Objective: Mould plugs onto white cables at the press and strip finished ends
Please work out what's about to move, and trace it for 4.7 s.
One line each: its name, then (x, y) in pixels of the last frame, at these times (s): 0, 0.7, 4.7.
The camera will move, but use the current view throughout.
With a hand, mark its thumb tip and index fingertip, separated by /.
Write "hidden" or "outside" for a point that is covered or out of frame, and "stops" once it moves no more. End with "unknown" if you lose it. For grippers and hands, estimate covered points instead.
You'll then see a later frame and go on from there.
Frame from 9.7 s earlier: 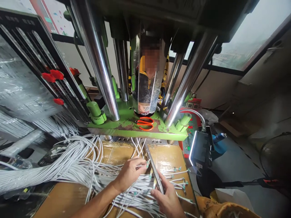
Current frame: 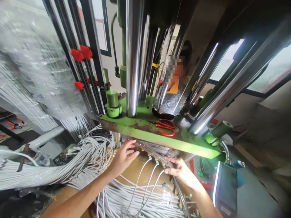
long metal jig bar: (155, 156) (169, 184) hidden
bunch of white cables with green connectors: (146, 185) (150, 208) (142, 170)
left hand: (138, 155)/(137, 147) (150, 180)/(154, 183) (155, 145)/(157, 145)
right hand: (166, 171)/(160, 160) (179, 215)/(175, 193) (158, 149)/(160, 147)

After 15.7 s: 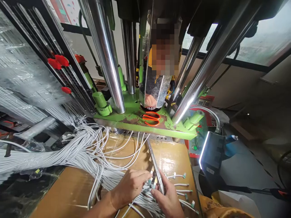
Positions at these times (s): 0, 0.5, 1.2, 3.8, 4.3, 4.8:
long metal jig bar: (156, 165) (155, 165) (155, 165) hidden hidden (150, 126)
bunch of white cables with green connectors: (134, 150) (134, 150) (134, 150) (136, 135) (135, 136) (122, 137)
bunch of white cables with green connectors: (142, 183) (135, 176) (138, 175) (138, 167) stops
left hand: (145, 178)/(154, 181) (144, 166)/(144, 162) (138, 164)/(149, 164) (142, 134)/(141, 129) (142, 131)/(141, 135) (129, 131)/(134, 135)

